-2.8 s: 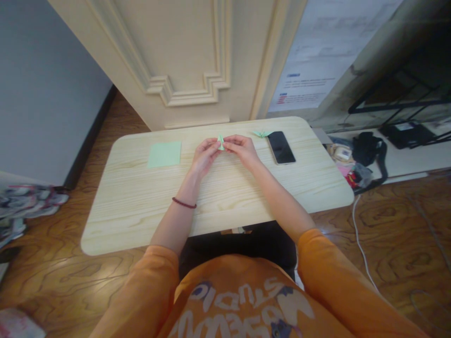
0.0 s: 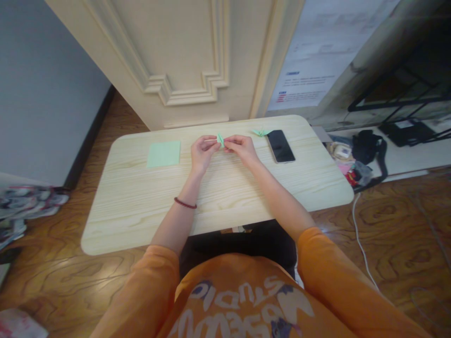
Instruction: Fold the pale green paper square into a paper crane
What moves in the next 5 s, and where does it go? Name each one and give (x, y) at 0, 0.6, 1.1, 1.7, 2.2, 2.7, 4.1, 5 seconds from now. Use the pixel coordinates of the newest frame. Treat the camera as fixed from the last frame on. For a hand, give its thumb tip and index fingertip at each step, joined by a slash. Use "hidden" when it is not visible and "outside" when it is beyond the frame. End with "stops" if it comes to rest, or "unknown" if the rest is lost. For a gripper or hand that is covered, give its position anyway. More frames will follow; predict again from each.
right hand: (220, 143)/(224, 142) (220, 143)/(223, 143) (223, 142)/(224, 138) (220, 142)/(222, 139) (221, 141)/(224, 140) (219, 142)/(223, 143) (219, 153)/(223, 151) (222, 141)/(226, 140)

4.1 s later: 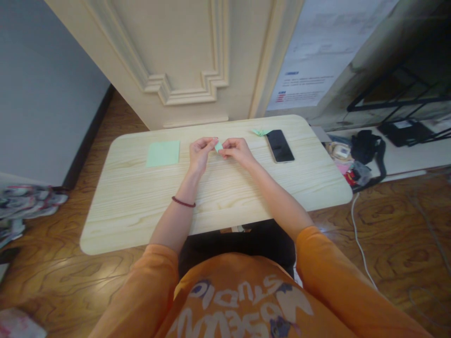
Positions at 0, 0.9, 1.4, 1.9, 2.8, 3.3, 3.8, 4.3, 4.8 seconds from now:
left hand: (218, 139)/(215, 141) (221, 141)/(221, 141) stops
right hand: (218, 152)/(222, 151) (221, 140)/(225, 140) (222, 142)/(224, 140) (223, 143)/(225, 139) (225, 143)/(226, 142) (226, 144)/(227, 144) (224, 144)/(225, 145) stops

